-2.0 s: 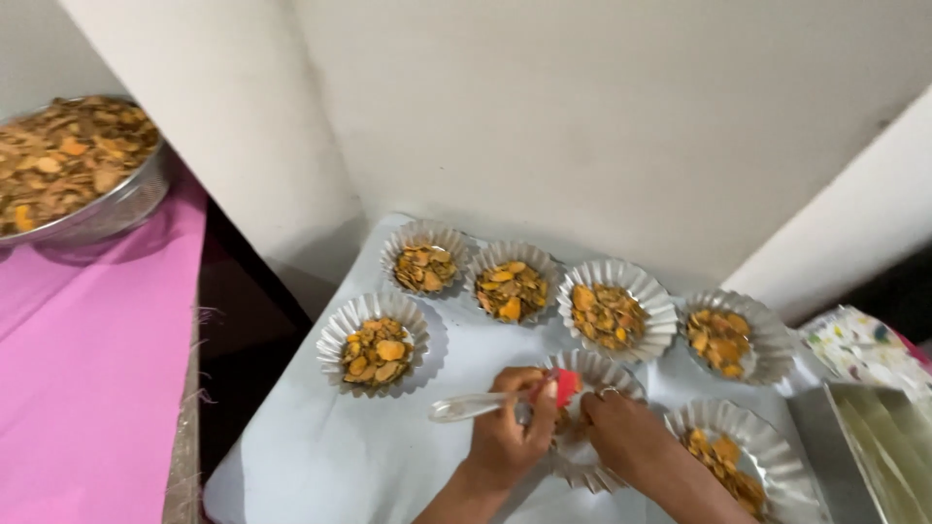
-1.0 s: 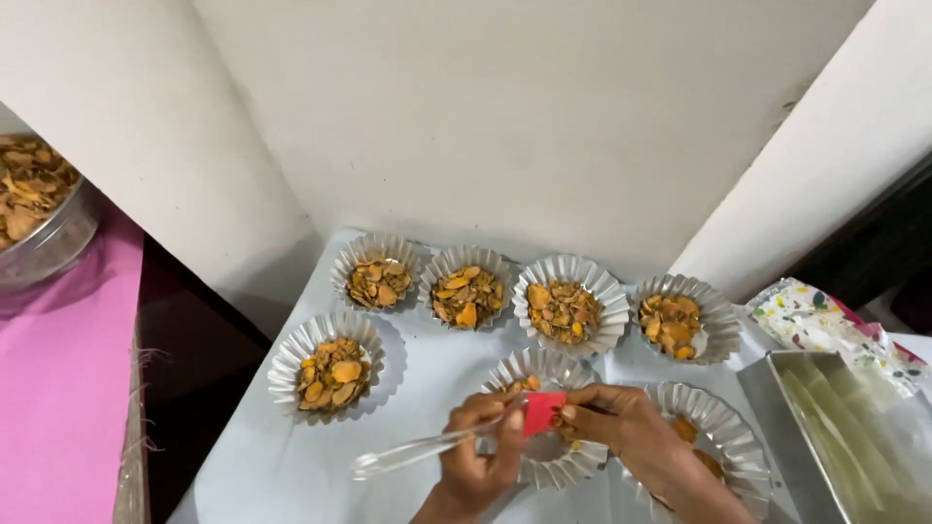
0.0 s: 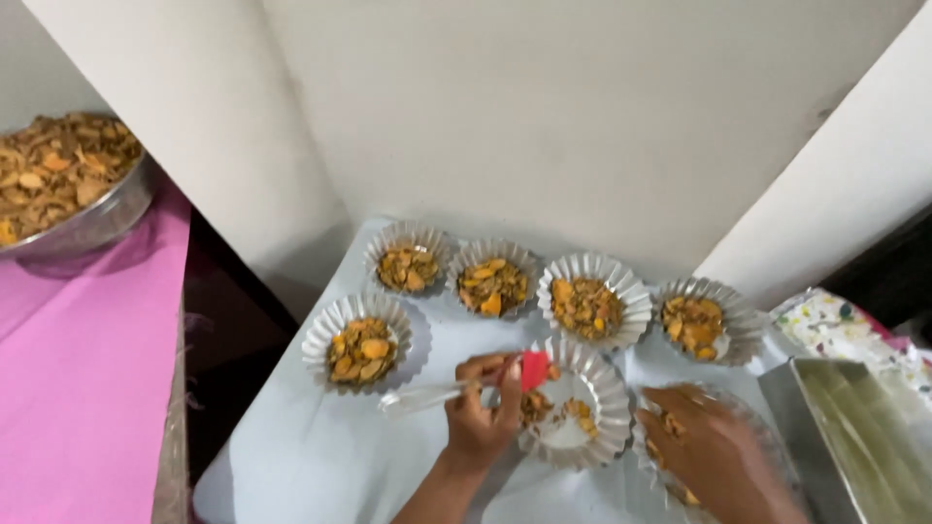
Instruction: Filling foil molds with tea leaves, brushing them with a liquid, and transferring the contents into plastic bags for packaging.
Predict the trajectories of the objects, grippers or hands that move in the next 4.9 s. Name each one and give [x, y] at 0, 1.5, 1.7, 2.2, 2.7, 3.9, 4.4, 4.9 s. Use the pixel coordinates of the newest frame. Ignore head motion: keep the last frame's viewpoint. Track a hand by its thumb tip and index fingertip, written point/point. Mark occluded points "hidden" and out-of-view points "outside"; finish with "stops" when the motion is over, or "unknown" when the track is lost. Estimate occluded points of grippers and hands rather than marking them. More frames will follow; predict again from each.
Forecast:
red silicone brush with clear handle: [473, 384] [483, 385] [486, 384] [478, 373] [480, 359] [475, 377] [497, 382] [475, 370]
left hand: [511, 372]/[502, 360] [530, 379]/[523, 374] [528, 376]/[519, 370] [520, 363]/[509, 359] [518, 356]/[511, 355] [524, 371]/[515, 366] [530, 373]/[521, 370] [520, 362]/[511, 357]
right hand: [652, 422]/[641, 394] [632, 402]/[623, 389] [761, 415]/[752, 393] [694, 414]/[683, 369] [584, 401]/[571, 397] [566, 398]/[557, 391] [587, 399]/[573, 380] [704, 434]/[697, 407]

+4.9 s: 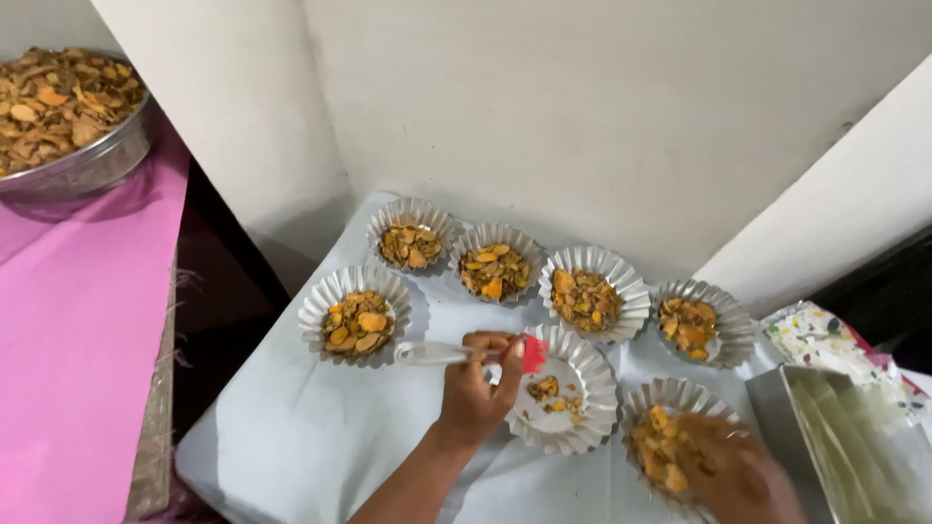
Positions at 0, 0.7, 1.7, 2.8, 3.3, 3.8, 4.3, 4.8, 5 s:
red silicone brush with clear handle: [475, 354] [481, 343] [552, 403] [470, 322] [451, 317] [451, 317] [480, 338] [454, 339] [459, 330]
left hand: [521, 350]/[512, 345] [517, 345]/[511, 338] [575, 385]/[573, 399] [498, 323]/[492, 325] [490, 320]/[483, 320] [492, 320]/[481, 321] [517, 340]/[505, 338] [506, 338]/[493, 333] [508, 335]/[494, 331]
right hand: [688, 438]/[683, 412] [554, 414]/[540, 403] [709, 437]/[696, 413] [524, 396]/[529, 361] [520, 390]/[521, 364] [520, 388]/[522, 384] [568, 358]/[558, 357] [652, 403]/[645, 390] [668, 406]/[652, 391]

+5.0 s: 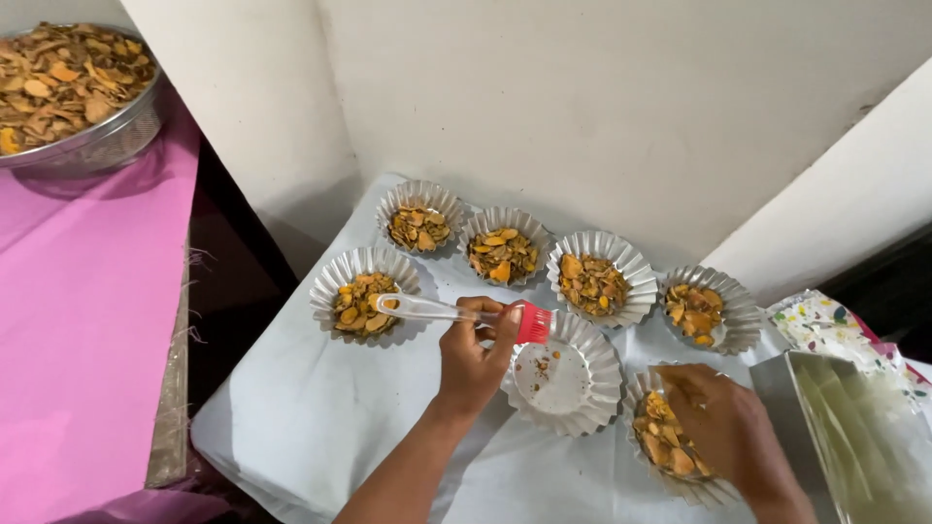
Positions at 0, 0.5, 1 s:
red silicone brush with clear handle: [466, 314] [464, 318] [485, 330]
left hand: [515, 319]/[501, 315] [512, 317]/[501, 310] [529, 335]/[516, 330]
right hand: [670, 393]/[655, 378] [554, 382]/[538, 380] [579, 347]/[589, 345]

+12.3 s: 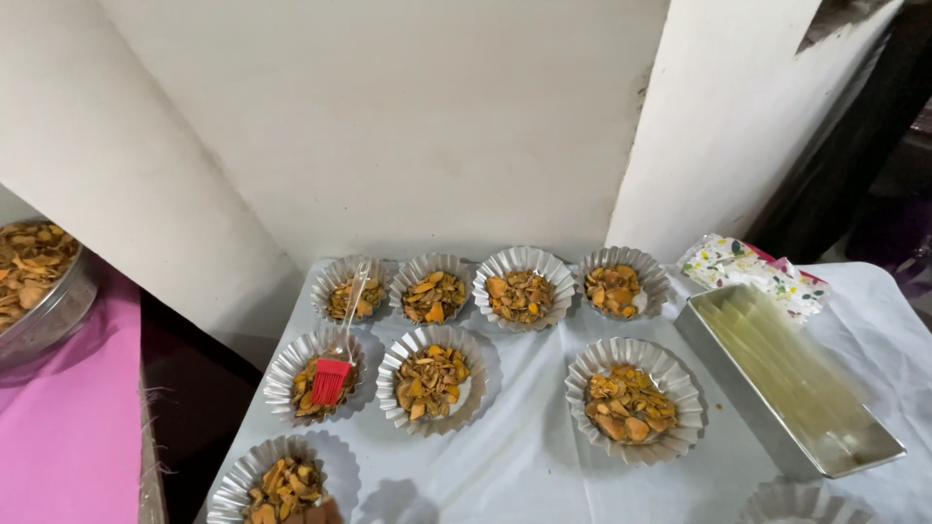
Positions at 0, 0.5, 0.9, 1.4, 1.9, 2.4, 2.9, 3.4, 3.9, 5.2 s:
fluted foil mold with dried slices: [633, 399] [633, 399] [605, 402] [546, 388] [555, 380] stops
clear plastic bag: hidden hidden hidden [807, 340] [621, 368] [565, 365] [566, 371] [564, 394] [570, 393] [614, 363]

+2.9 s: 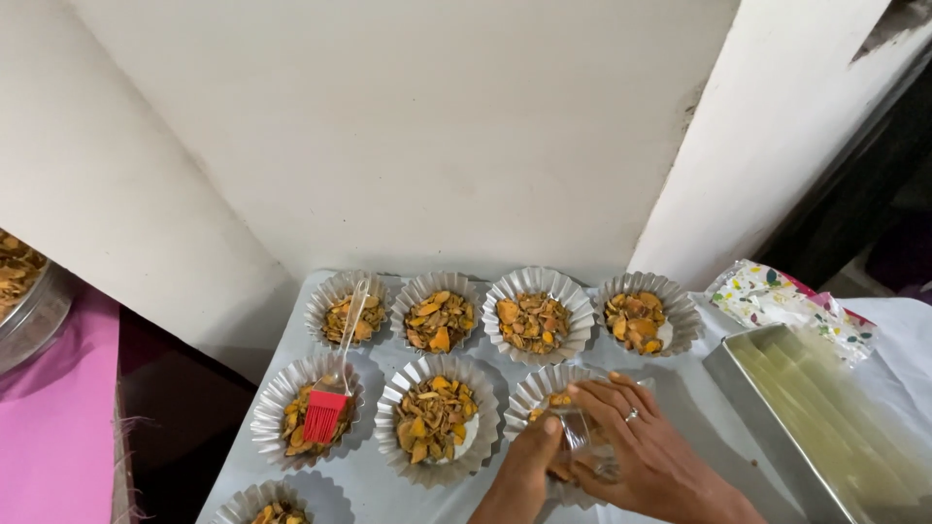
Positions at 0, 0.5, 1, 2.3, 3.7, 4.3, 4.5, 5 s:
clear plastic bag: [585, 437] [582, 461] [587, 457] [636, 420] [616, 423] [616, 431] [611, 433] [614, 423]
left hand: [562, 411]/[597, 410] [596, 463]/[615, 463] [590, 443]/[599, 432] [556, 446]/[567, 408] [594, 423]/[585, 391] [588, 430]/[581, 385] [571, 428]/[581, 383] [593, 430]/[604, 404]
right hand: [566, 468]/[569, 390] [561, 500]/[555, 419] [581, 485]/[566, 411] [637, 451]/[612, 373] [602, 455]/[594, 366] [600, 451]/[590, 366] [594, 457]/[590, 363] [602, 447]/[603, 356]

